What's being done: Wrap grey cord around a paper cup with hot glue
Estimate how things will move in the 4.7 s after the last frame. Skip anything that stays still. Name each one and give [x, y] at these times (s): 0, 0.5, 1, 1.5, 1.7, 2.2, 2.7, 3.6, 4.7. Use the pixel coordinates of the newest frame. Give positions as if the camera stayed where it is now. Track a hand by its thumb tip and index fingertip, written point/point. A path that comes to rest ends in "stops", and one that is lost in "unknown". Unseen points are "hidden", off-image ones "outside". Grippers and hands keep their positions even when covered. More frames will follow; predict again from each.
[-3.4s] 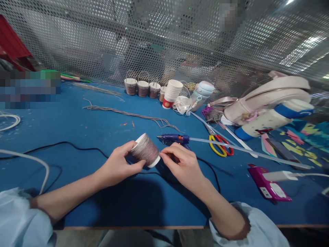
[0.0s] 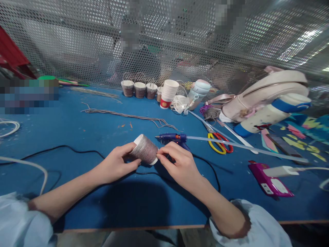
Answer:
paper cup wrapped in grey cord: [145, 150] [145, 149] [144, 149] [143, 143] [140, 141] stops
blue hot glue gun: [174, 139] [174, 139] [174, 139] [174, 139] [174, 139] [174, 138] [174, 157] [172, 161] [173, 160]
grey cord: [157, 154] [158, 153] [157, 155] [156, 161] [158, 170] stops
left hand: [141, 159]/[142, 158] [139, 159]/[142, 158] [142, 161]/[144, 159] [141, 152]/[143, 152] [139, 149]/[140, 148] stops
right hand: [160, 153]/[156, 157] [161, 153]/[158, 156] [160, 154]/[157, 157] [159, 164]/[157, 166] [180, 164]/[177, 165] [171, 142]/[169, 141] [168, 161]/[171, 162] stops

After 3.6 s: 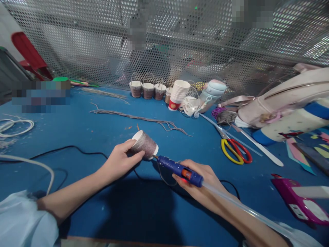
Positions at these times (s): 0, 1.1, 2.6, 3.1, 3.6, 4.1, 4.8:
blue hot glue gun: [181, 171] [183, 169] [188, 167] [185, 170] [188, 168] [190, 164] [190, 164]
right hand: [175, 174]/[177, 174] [175, 172]/[178, 172] [180, 171]/[183, 175] [177, 174]/[181, 178] [178, 171]/[183, 175] [180, 167]/[188, 175] [182, 167]/[190, 176]

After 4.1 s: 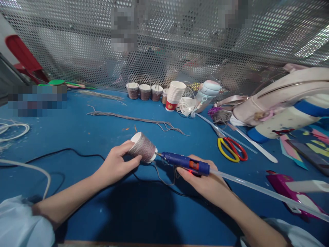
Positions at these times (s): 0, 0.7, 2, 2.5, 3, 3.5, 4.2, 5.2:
blue hot glue gun: [186, 163] [187, 163] [189, 162] [190, 158] [190, 154] [186, 153] [183, 157] [185, 157]
left hand: [140, 155]/[142, 157] [140, 157]/[143, 159] [138, 156]/[141, 158] [139, 158]/[143, 159] [140, 158]/[142, 160] [140, 157]/[142, 156] [139, 156]/[143, 156] [141, 153]/[144, 149]
right hand: [177, 166]/[185, 174] [179, 166]/[187, 175] [180, 166]/[183, 169] [182, 162]/[192, 176] [184, 157]/[192, 172] [183, 153]/[186, 167] [181, 158]/[186, 172] [179, 168]/[184, 172]

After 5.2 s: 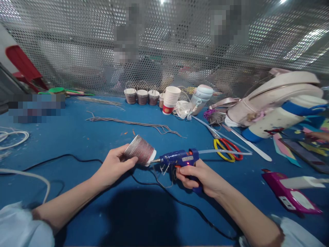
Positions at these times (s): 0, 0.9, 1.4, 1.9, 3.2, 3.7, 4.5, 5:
paper cup wrapped in grey cord: [141, 151] [143, 151] [141, 152] [142, 152] [144, 157] [145, 159] [147, 162] [147, 163]
blue hot glue gun: [181, 158] [191, 147] [183, 145] stops
grey cord: [166, 185] [166, 185] [166, 185] [166, 185] [154, 169] [159, 166] [162, 167] [163, 169]
left hand: [139, 156]/[143, 152] [138, 159]/[140, 160] [138, 160]/[137, 163] [138, 160]/[139, 162] [141, 165]/[144, 165] [142, 166]/[145, 165] [141, 171]/[145, 172] [139, 171]/[143, 174]
right hand: [176, 169]/[181, 173] [189, 153]/[194, 153] [182, 149]/[179, 143] [183, 176]/[186, 179] [157, 165]/[157, 169] [161, 163]/[159, 168] [162, 164]/[161, 169] [161, 165]/[162, 170]

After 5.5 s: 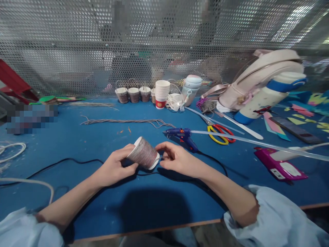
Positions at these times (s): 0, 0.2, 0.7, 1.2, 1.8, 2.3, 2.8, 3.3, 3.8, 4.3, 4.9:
paper cup wrapped in grey cord: [144, 153] [146, 152] [143, 153] [139, 145] [137, 143] [139, 145] [139, 145] [140, 146] [140, 146] [141, 147] [141, 149]
blue hot glue gun: [179, 134] [179, 134] [179, 134] [179, 134] [183, 139] [176, 151] [177, 153] [177, 156] [177, 157] [179, 155] [181, 154]
grey cord: [160, 159] [161, 158] [159, 159] [165, 167] stops
left hand: [137, 163]/[145, 162] [139, 160]/[144, 159] [145, 161]/[146, 155] [140, 153]/[141, 148] [139, 151]/[139, 149] [140, 153]/[140, 152] [140, 154]/[141, 151] [140, 155]/[141, 152] [140, 155]/[142, 152] stops
right hand: [160, 164]/[155, 152] [159, 162]/[155, 151] [159, 164]/[153, 150] [189, 150]/[198, 156] [176, 144]/[178, 148] [170, 157]/[175, 160] [170, 159]/[175, 163] [171, 162]/[176, 166] [171, 162]/[175, 166] [173, 161]/[176, 165] [174, 160]/[179, 164]

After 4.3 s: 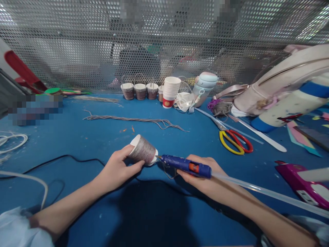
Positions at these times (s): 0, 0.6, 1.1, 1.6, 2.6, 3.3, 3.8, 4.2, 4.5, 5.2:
paper cup wrapped in grey cord: [144, 150] [144, 152] [144, 153] [144, 153] [142, 150] [143, 154] [144, 158] [145, 158] stops
blue hot glue gun: [187, 165] [190, 164] [192, 163] [197, 150] [194, 138] stops
grey cord: [169, 175] [169, 175] [169, 175] [169, 175] [169, 175] [156, 166] [156, 164] [159, 162] [160, 162] [162, 162]
left hand: [143, 160]/[146, 155] [143, 161]/[146, 157] [143, 162]/[145, 158] [143, 163]/[146, 158] [144, 159]/[145, 153] [143, 163]/[143, 158] [146, 167]/[149, 160] [146, 168]/[149, 161] [146, 167]/[148, 161] [146, 170]/[146, 167]
right hand: [179, 170]/[182, 174] [181, 169]/[186, 174] [182, 169]/[188, 173] [186, 156]/[191, 165] [189, 170]/[189, 168] [158, 164]/[157, 169] [157, 163]/[158, 164] [161, 163]/[160, 164] [162, 163]/[161, 165] [164, 162]/[163, 164]

